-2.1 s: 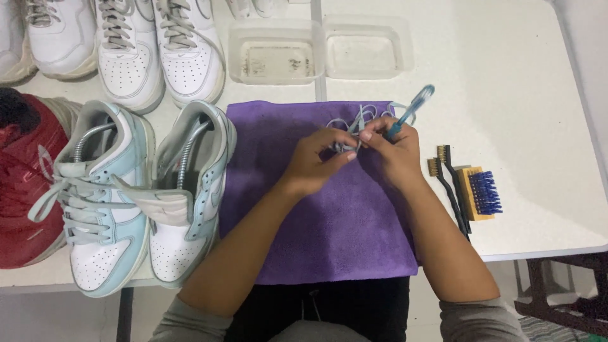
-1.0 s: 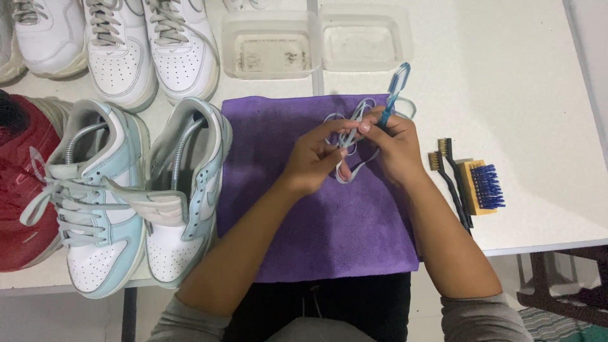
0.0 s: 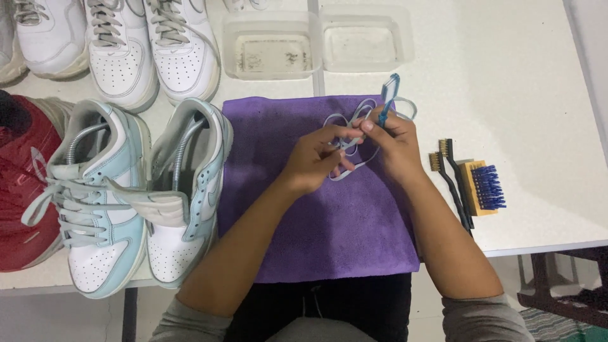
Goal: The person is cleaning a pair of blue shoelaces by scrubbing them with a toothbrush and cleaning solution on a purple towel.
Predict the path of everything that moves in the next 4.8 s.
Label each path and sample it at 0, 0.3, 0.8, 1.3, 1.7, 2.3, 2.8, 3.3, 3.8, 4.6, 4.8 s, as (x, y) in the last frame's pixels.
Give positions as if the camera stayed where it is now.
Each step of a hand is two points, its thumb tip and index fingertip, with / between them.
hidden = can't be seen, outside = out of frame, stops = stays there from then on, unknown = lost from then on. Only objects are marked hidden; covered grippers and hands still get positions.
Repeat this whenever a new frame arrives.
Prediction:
blue toothbrush: (385, 110) (379, 113) (378, 111) (377, 109) (356, 94) (339, 66) (346, 66) (358, 72) (384, 92) (383, 111) (376, 107)
left hand: (343, 151)/(363, 130) (350, 154)/(359, 135) (347, 154)/(361, 134) (348, 162)/(363, 135) (337, 153)/(352, 131) (338, 157)/(351, 138) (337, 156)/(350, 137) (334, 155)/(348, 135) (326, 137)/(325, 101) (332, 144)/(337, 102) (333, 147)/(338, 105)
right hand: (363, 121)/(359, 126) (357, 124)/(352, 130) (355, 122)/(351, 125) (355, 121)/(353, 126) (372, 103)/(367, 99) (356, 68)/(356, 64) (369, 70)/(368, 66) (382, 78)/(380, 73) (399, 98)/(396, 92) (399, 110)/(398, 105) (394, 106)/(390, 100)

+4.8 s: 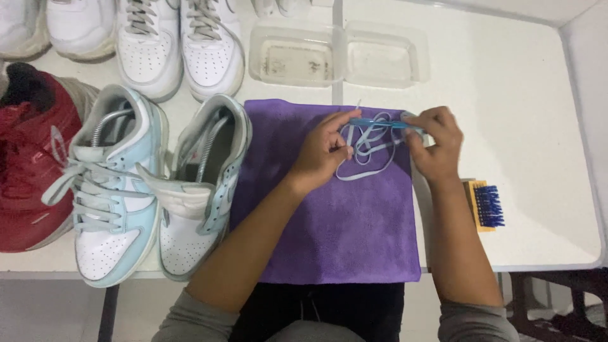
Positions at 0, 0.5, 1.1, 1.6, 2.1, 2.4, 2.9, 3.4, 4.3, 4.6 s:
blue toothbrush: (391, 124) (392, 132) (400, 130) (389, 139) (400, 132) (406, 130) (391, 137) (402, 133) (396, 130) (396, 132)
right hand: (408, 125)/(405, 119) (406, 132)/(403, 125) (411, 132)/(409, 124) (400, 138)/(398, 129) (410, 132)/(410, 125) (414, 132)/(413, 124) (400, 134)/(398, 128) (408, 136)/(408, 128) stops

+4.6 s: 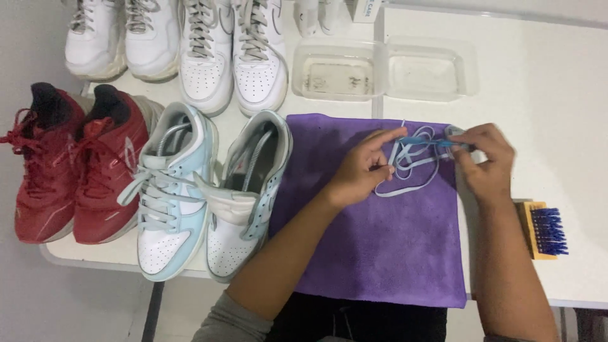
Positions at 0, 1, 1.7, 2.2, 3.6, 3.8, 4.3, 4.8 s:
blue toothbrush: (440, 143) (423, 154) (445, 144) (432, 149) (457, 132) (456, 135) (481, 134) (528, 129)
light blue shoelace: (411, 160) (411, 160) (413, 157) (410, 158) (418, 160) (412, 158) (418, 159) (423, 153)
left hand: (393, 169)/(404, 131) (392, 171)/(407, 131) (387, 167)/(400, 129) (380, 165)/(391, 129) (395, 175)/(407, 140) (398, 184)/(421, 149) (401, 176)/(421, 163) (394, 167)/(410, 157)
right hand: (453, 146)/(450, 139) (439, 154)/(438, 145) (458, 146)/(458, 139) (445, 148)/(443, 141) (429, 153)/(426, 142) (424, 154)/(422, 150) (437, 143)/(436, 144) (479, 131)/(478, 133)

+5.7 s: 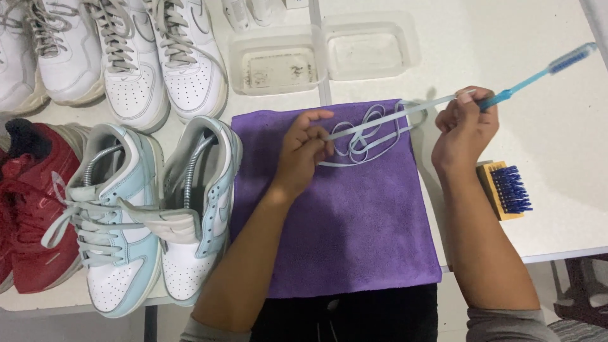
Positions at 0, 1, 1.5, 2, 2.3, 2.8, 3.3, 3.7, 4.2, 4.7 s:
blue toothbrush: (518, 87) (389, 126) (384, 136) (392, 111) (395, 116) (420, 103) (445, 85) (434, 88) (388, 118) (429, 101)
light blue shoelace: (372, 130) (364, 139) (360, 137) (360, 144) (358, 143) (371, 138) (378, 134) (374, 131) (369, 127) (372, 132)
left hand: (323, 143)/(334, 114) (349, 158)/(364, 124) (356, 161)/(371, 124) (353, 157)/(371, 127) (348, 158)/(368, 133) (351, 163)/(367, 132) (351, 162)/(367, 131) (345, 151)/(355, 121) (346, 154)/(354, 113) (354, 160)/(362, 128)
right hand: (465, 92)/(467, 92) (369, 139)/(365, 140) (358, 146)/(355, 144) (372, 132)/(367, 115) (371, 142)/(361, 134) (399, 116)/(391, 114) (425, 100)/(417, 96) (404, 116)/(406, 99) (359, 135)/(359, 136) (387, 117)/(386, 123)

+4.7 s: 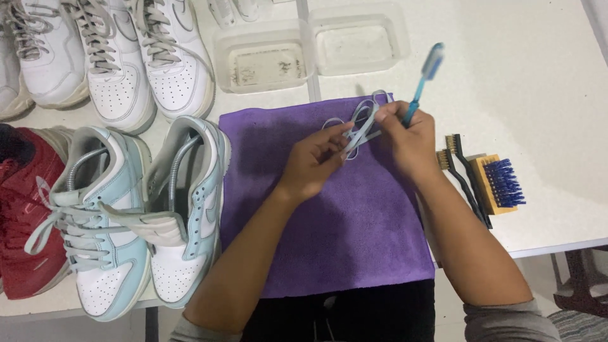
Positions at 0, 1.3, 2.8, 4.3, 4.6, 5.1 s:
blue toothbrush: (418, 95) (379, 127) (363, 128) (356, 139) (370, 125) (393, 105)
light blue shoelace: (362, 128) (351, 137) stops
left hand: (344, 157)/(351, 124) (343, 153)/(354, 129) (337, 148)/(340, 112) (336, 150)/(338, 110) (332, 147)/(338, 108) (329, 145)/(331, 105)
right hand: (376, 113)/(376, 118) (350, 136)/(349, 135) (368, 124)/(377, 120) (362, 133)/(372, 128) (377, 120)/(388, 118) (404, 102)/(415, 102)

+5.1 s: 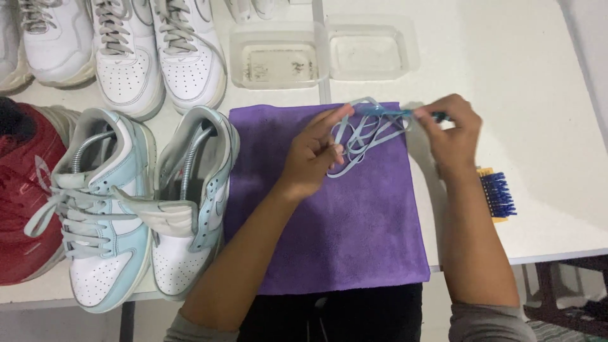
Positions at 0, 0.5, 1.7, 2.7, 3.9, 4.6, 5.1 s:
blue toothbrush: (401, 113) (390, 117) (412, 98) (427, 110) (416, 107) (464, 97) (386, 110)
light blue shoelace: (363, 135) (366, 133) (365, 134) (374, 131) (368, 129) (375, 127) (366, 129)
left hand: (340, 145)/(347, 107) (356, 167)/(371, 136) (345, 150)/(352, 113) (349, 151)/(362, 131) (346, 146)/(353, 114) (348, 147)/(359, 125) (343, 143)/(353, 118)
right hand: (412, 110)/(422, 112) (372, 131)/(371, 125) (425, 107)/(413, 105) (405, 105)/(404, 105) (372, 122)/(377, 129) (417, 99)/(414, 109) (364, 135)/(365, 149)

